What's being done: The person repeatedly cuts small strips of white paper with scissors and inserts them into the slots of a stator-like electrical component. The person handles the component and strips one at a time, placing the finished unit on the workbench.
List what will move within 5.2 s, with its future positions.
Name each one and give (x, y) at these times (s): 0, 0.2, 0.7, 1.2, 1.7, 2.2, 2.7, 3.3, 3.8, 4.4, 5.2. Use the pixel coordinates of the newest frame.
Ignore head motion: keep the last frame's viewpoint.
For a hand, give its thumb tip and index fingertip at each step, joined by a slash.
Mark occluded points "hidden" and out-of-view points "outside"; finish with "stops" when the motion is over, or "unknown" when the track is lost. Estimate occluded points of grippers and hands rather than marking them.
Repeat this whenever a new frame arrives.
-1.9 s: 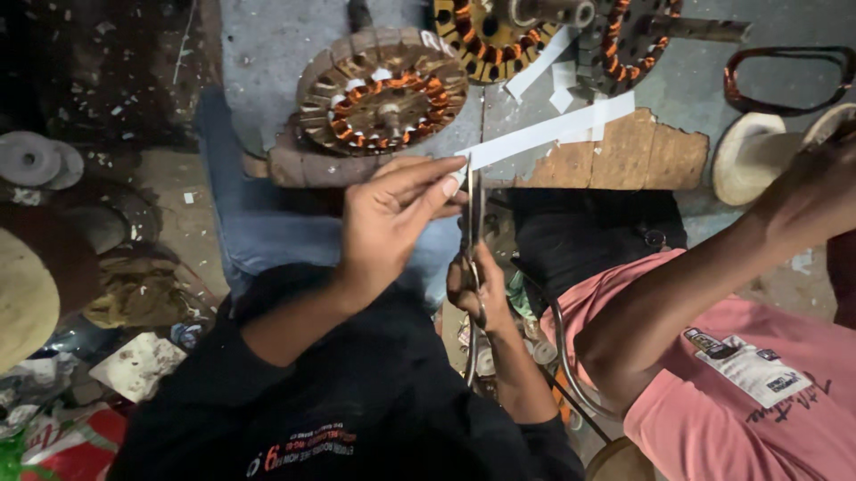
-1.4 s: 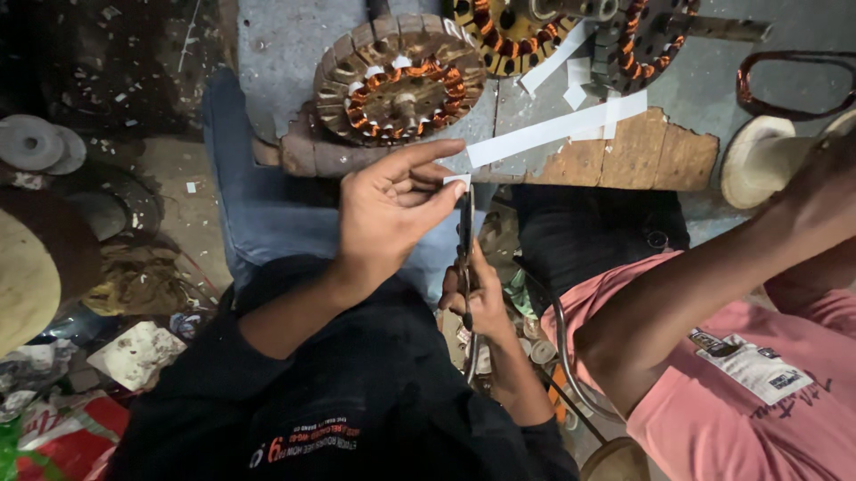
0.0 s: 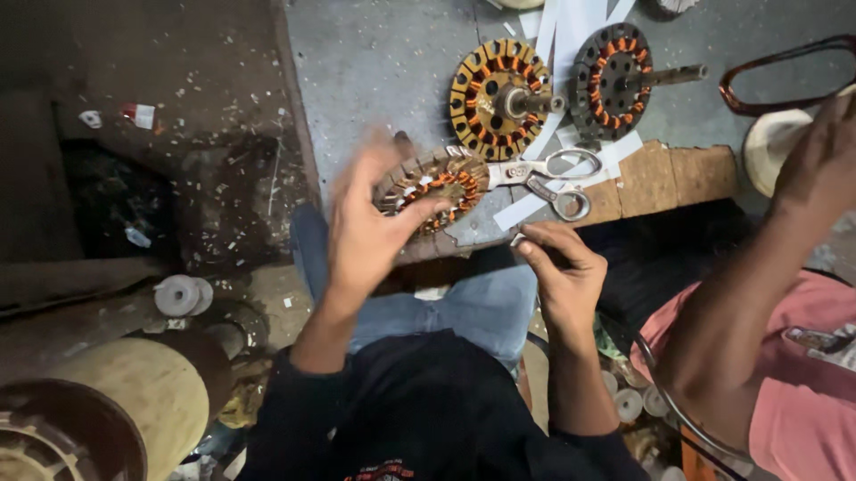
large metal scissors: (519, 174) (519, 174) (519, 174) (519, 174) (519, 174) (519, 174) (519, 174) (519, 174) (519, 174) (519, 174) (572, 225)
brown copper-wound stator marked RK: (431, 190) (439, 216) (449, 246) (449, 247) (450, 250) (452, 255) (456, 276) (451, 267) (439, 241) (419, 216) (426, 198)
small white paper piece: (518, 239) (511, 245) (473, 256) (470, 256) (473, 253) hidden hidden hidden hidden hidden hidden
left hand: (436, 204)/(404, 164) (444, 234)/(439, 194) (453, 263)/(448, 221) (451, 258)/(454, 226) (449, 256)/(452, 223) (457, 268)/(457, 227) (474, 295)/(448, 241) (465, 287)/(440, 233) (449, 260)/(426, 208) (428, 229)/(421, 204) (520, 289)/(526, 263)
right hand: (520, 250)/(525, 236) (515, 253)/(532, 235) (471, 261)/(475, 257) (474, 269)/(469, 255) (470, 259)/(466, 248) (485, 283)/(469, 253) (464, 267)/(469, 233) (457, 267)/(475, 273) (472, 238)/(481, 234) (480, 235)/(467, 216) (613, 244)/(621, 216)

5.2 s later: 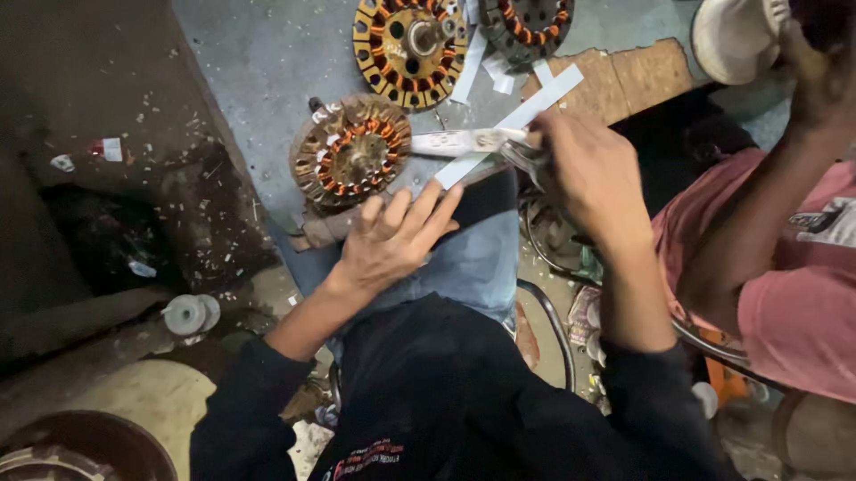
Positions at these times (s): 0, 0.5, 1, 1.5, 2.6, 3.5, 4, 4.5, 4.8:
large metal scissors: (498, 140) (583, 209) (471, 265) (470, 250) (488, 224) (475, 76) stops
brown copper-wound stator marked RK: (352, 151) (352, 151) (352, 151) (352, 151) (352, 151) (352, 151) (381, 182) (382, 192) (385, 196)
long white paper strip: (512, 123) (495, 133) (480, 139) (484, 118) stops
small white paper piece: hidden hidden hidden (398, 188) (404, 202) (475, 196) (419, 194) (397, 193) (393, 193)
left hand: (454, 219)/(451, 190) (429, 199)/(432, 174) (402, 194)/(396, 172) (399, 195)/(390, 175) (408, 207)/(400, 180) (405, 203)/(366, 171) (380, 201)/(355, 159) (383, 203)/(362, 165) (383, 202)/(369, 170)
right hand: (541, 150)/(539, 117) (540, 261)/(568, 219) (473, 322)/(467, 249) (464, 295)/(464, 236) (490, 278)/(487, 217) (478, 195)/(483, 186) (426, 203)/(423, 199) (408, 200)/(401, 195) (398, 203)/(390, 193)

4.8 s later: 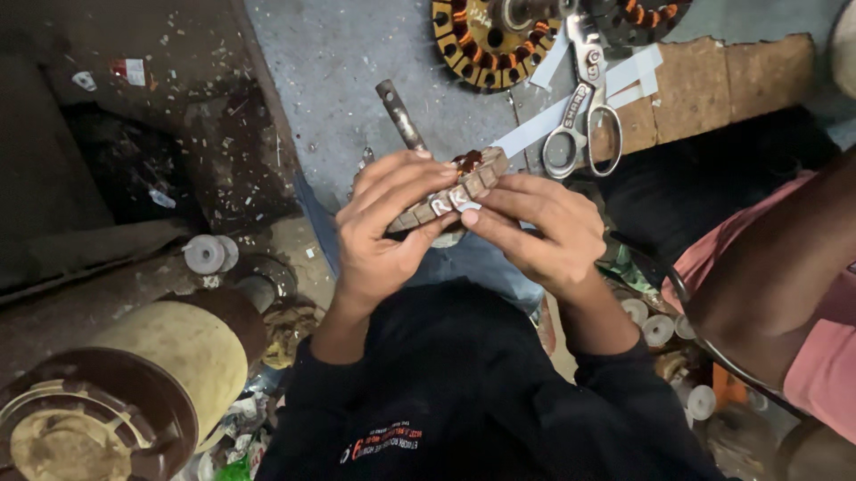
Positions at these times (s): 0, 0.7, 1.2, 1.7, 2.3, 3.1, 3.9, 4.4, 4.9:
large metal scissors: (588, 77) (588, 77) (588, 77) (588, 77) (588, 77) (588, 77) (617, 62) (662, 259) (518, 259)
brown copper-wound stator marked RK: (448, 194) (451, 192) (452, 191) (456, 197) (463, 222) (440, 173) (407, 136) stops
long white paper strip: (562, 111) (562, 111) (562, 111) (562, 111) (562, 111) (562, 111) (562, 111) (549, 108) (531, 143)
left hand: (453, 209)/(445, 175) (454, 211)/(447, 174) (454, 209)/(446, 172) (459, 220)/(451, 177) (472, 239)/(444, 205) (450, 195)/(442, 158) (507, 202)/(517, 158) (483, 192)/(476, 166) (460, 208)/(449, 180)
right hand: (473, 217)/(469, 209) (477, 217)/(473, 207) (471, 212)/(459, 203) (488, 238)/(467, 210) (484, 224)/(480, 201) (477, 175)/(476, 175) (615, 141)/(641, 68) (594, 295)/(643, 241) (512, 324)/(511, 242)

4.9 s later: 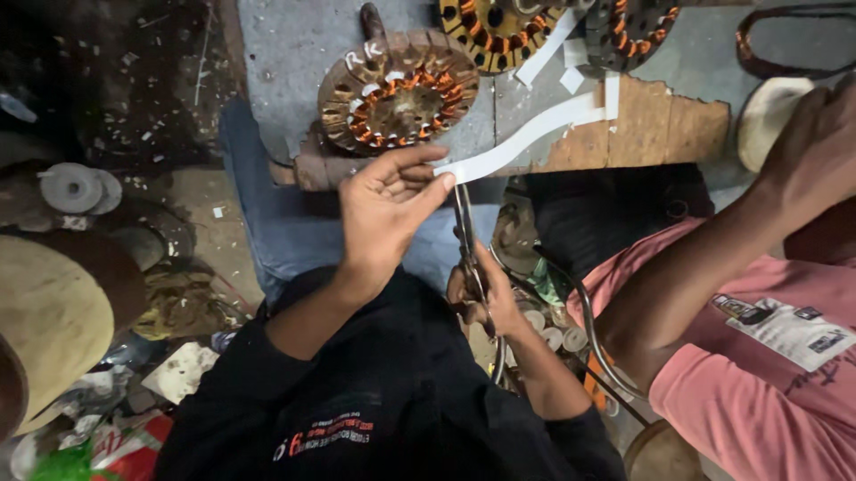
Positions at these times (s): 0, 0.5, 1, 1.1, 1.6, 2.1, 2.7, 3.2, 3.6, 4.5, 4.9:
large metal scissors: (468, 254) (478, 239) (589, 74) (582, 74) (573, 98) stops
brown copper-wound stator marked RK: (399, 94) (399, 94) (399, 94) (399, 94) (399, 94) (435, 156) (419, 161) (430, 166) (432, 165) (438, 180) (432, 201)
long white paper strip: (522, 138) (538, 101) stops
small white paper piece: hidden (447, 174) (461, 202) (463, 199) (524, 196) (524, 190) (474, 197) (459, 186) (460, 177) hidden hidden
left hand: (446, 185)/(440, 153) (445, 187)/(442, 158) (451, 206)/(464, 187) (452, 207)/(464, 187) (420, 127)/(313, 5) (445, 183)/(455, 128) (422, 187)/(419, 135) (435, 192)/(436, 137) (434, 187)/(443, 140) (439, 197)/(448, 146) (450, 225)/(434, 149)
right hand: (458, 316)/(467, 235) (468, 296)/(478, 227) (536, 134)/(617, 77) (549, 135)/(613, 75) (526, 203)/(537, 190) (524, 202)/(545, 184) (469, 204)/(483, 204) (471, 190)/(469, 187) (462, 189)/(458, 177) (473, 216)/(457, 178) (450, 202)/(485, 153)

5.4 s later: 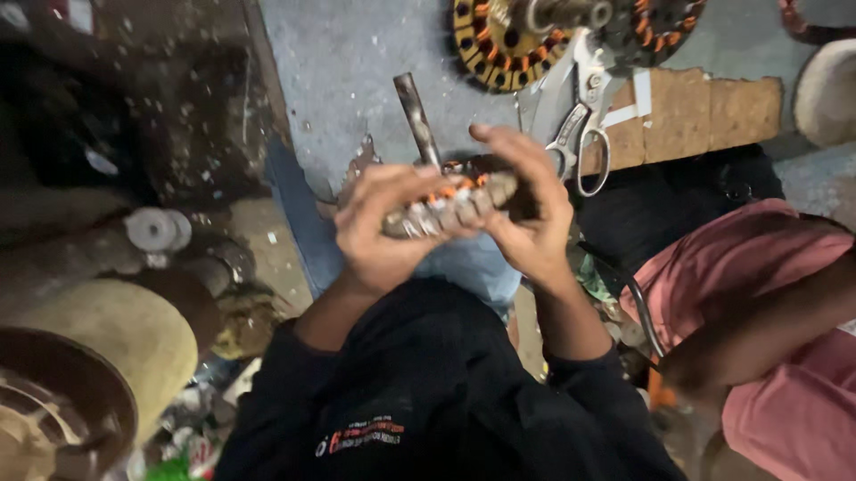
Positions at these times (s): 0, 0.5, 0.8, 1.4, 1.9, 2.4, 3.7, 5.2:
large metal scissors: (590, 96) (590, 96) (590, 96) (587, 94) (648, 197) (502, 268) (553, 230) (575, 96)
brown copper-wound stator marked RK: (451, 204) (437, 188) (421, 139) (414, 122) (414, 122) (414, 122) (414, 122) (441, 182)
long white paper strip: (550, 100) (550, 100) (550, 100) (550, 100) (561, 108) (524, 148) (533, 116) (533, 116)
small white paper piece: hidden hidden hidden hidden hidden hidden (464, 193) (480, 206)
left hand: (465, 231)/(418, 169) (451, 206)/(442, 163) (442, 146)/(433, 109) (546, 211)/(565, 186) (477, 183)/(472, 156) (465, 198)/(456, 167) (463, 203)/(464, 180) (451, 213)/(445, 162)
right hand: (467, 211)/(488, 164) (484, 183)/(479, 185) (498, 154)/(484, 130) (563, 171)/(597, 122) (575, 247)/(639, 200) (496, 324)/(501, 249) (532, 273)/(550, 213) (477, 219)/(480, 215)

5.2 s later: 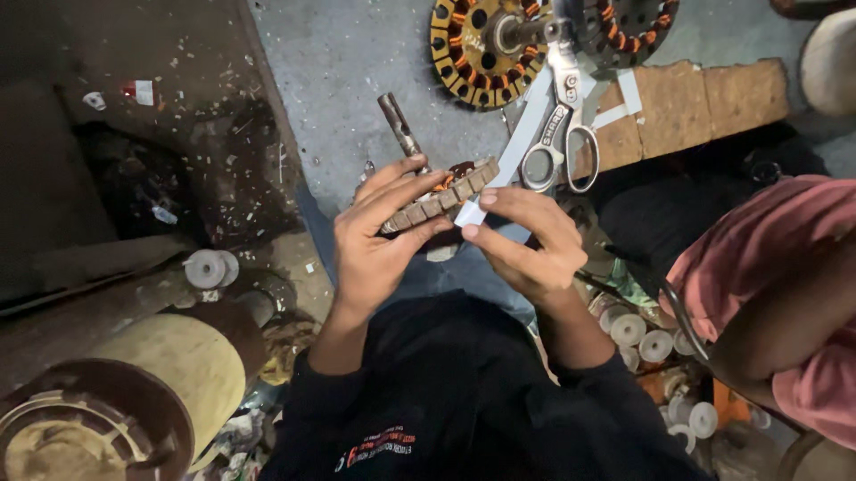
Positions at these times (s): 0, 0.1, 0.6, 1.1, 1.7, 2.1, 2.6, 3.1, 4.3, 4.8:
brown copper-wound stator marked RK: (440, 196) (439, 196) (440, 206) (447, 208) (450, 207) (453, 212) (455, 234) (450, 231) (416, 157) (417, 151)
left hand: (446, 223)/(433, 175) (445, 221)/(432, 176) (444, 224)/(438, 184) (440, 225)/(439, 189) (446, 224)/(439, 183) (447, 232)/(442, 187) (473, 253)/(429, 192) (466, 246)/(430, 201) (429, 175)/(417, 141) (466, 248)/(484, 235)
right hand: (471, 227)/(470, 222) (469, 224)/(465, 219) (475, 224)/(465, 213) (462, 227)/(452, 214) (464, 223)/(442, 209) (474, 244)/(445, 213) (459, 233)/(461, 194) (464, 225)/(462, 197) (463, 159)/(445, 144) (567, 161)/(586, 128)

